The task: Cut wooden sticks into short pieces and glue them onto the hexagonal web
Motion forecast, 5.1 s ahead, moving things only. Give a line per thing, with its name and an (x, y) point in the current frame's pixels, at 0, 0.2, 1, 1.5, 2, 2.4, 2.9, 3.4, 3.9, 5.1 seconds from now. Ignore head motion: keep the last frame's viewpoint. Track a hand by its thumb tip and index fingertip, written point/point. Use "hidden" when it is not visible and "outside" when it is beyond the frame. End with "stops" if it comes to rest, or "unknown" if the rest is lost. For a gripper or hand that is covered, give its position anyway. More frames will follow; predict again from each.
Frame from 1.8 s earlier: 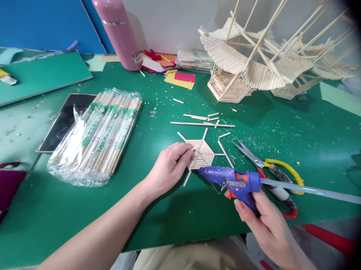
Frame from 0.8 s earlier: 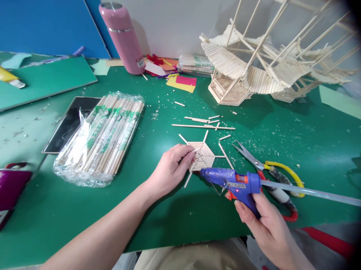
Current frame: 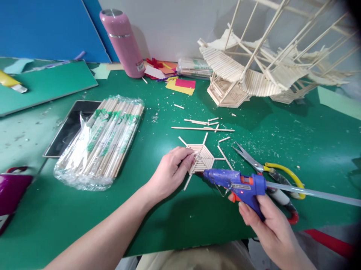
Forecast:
blue hot glue gun: (241, 184) (237, 187) (237, 187) (240, 185) (238, 187) (237, 187) (238, 186) (237, 187) (238, 187) (250, 187)
right hand: (241, 206)/(235, 189) (238, 209)/(232, 193) (236, 211)/(232, 195) (239, 209)/(234, 193) (239, 210)/(233, 193) (236, 211)/(232, 195) (239, 211)/(234, 196) (239, 210)/(233, 193) (240, 210)/(234, 194) (250, 211)/(243, 195)

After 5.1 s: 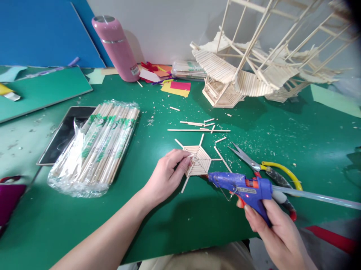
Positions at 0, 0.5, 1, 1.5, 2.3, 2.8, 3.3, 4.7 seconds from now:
blue hot glue gun: (247, 187) (253, 188) (248, 188) (252, 188) (255, 189) (256, 189) (258, 188) (264, 134)
right hand: (248, 212)/(241, 196) (253, 212)/(247, 199) (248, 211)/(242, 198) (252, 211)/(246, 196) (255, 212)/(249, 196) (255, 211)/(249, 197) (257, 212)/(250, 199) (271, 144)/(273, 137)

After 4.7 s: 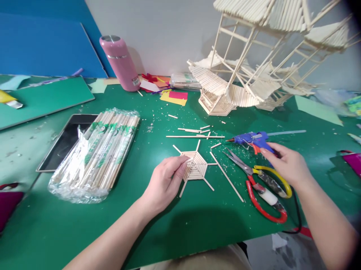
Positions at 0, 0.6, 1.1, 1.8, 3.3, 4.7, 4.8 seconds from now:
short wooden stick piece: (188, 160) (198, 174) (197, 177) stops
left hand: (186, 166)/(191, 162) (193, 177)/(199, 175) (184, 163)/(189, 164) (186, 165)/(190, 166) (191, 180)/(191, 169) stops
right hand: (261, 149)/(263, 142) (208, 175)/(202, 172) (209, 181)/(204, 178) (208, 181)/(202, 180) (211, 181)/(205, 180) (211, 182)/(207, 181) (213, 182)/(208, 179)

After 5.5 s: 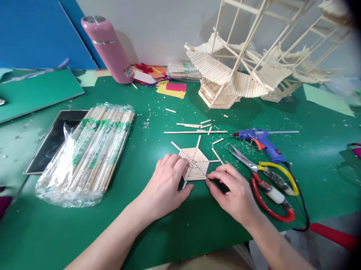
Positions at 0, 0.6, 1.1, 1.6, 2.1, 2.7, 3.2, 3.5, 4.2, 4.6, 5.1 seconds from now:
left hand: (191, 182)/(189, 170) (188, 177)/(188, 178) (189, 179)/(188, 177) (197, 183)/(199, 183) (197, 180)/(199, 183) (197, 180)/(198, 184) (198, 179)/(197, 183) (198, 179)/(198, 183) (180, 166)/(181, 165) (189, 174)/(188, 169) (189, 174)/(188, 169)

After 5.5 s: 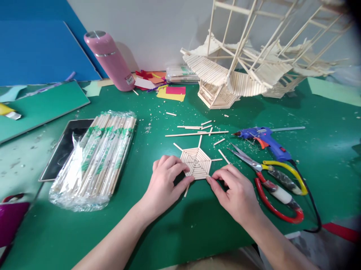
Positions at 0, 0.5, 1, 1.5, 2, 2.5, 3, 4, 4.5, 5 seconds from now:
long wooden stick: (225, 157) (225, 157) (225, 157) (225, 157) (225, 157) (225, 157) (246, 169) (200, 200) (184, 198) (250, 184)
left hand: (191, 175)/(190, 173) (192, 175)/(190, 172) (194, 178)/(190, 171) (191, 174)/(189, 172) (164, 163)/(167, 161) (217, 159)/(214, 158) (238, 167)/(229, 170) (202, 239)/(212, 224) (196, 212)/(198, 211) (209, 221)/(212, 221)
right hand: (212, 179)/(214, 183) (212, 178)/(213, 183) (212, 179)/(213, 182) (233, 179)/(231, 174) (236, 183)/(238, 185) (268, 186)/(273, 180) (289, 197)/(306, 194) (214, 211)/(205, 207) (208, 208)/(201, 207) (223, 209)/(219, 211)

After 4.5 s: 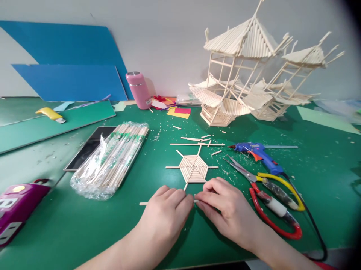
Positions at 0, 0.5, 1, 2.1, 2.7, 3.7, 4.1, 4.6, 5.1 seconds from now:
long wooden stick: (180, 202) (242, 188) (209, 209) (206, 190) stops
left hand: (190, 205)/(192, 209) (199, 210)/(203, 213) (188, 217)/(184, 234) (184, 174)/(192, 168) (184, 175)/(191, 169) (191, 182)/(192, 169) stops
right hand: (201, 203)/(195, 204) (212, 199)/(209, 202) (218, 214)/(210, 209) (209, 186)/(202, 185) stops

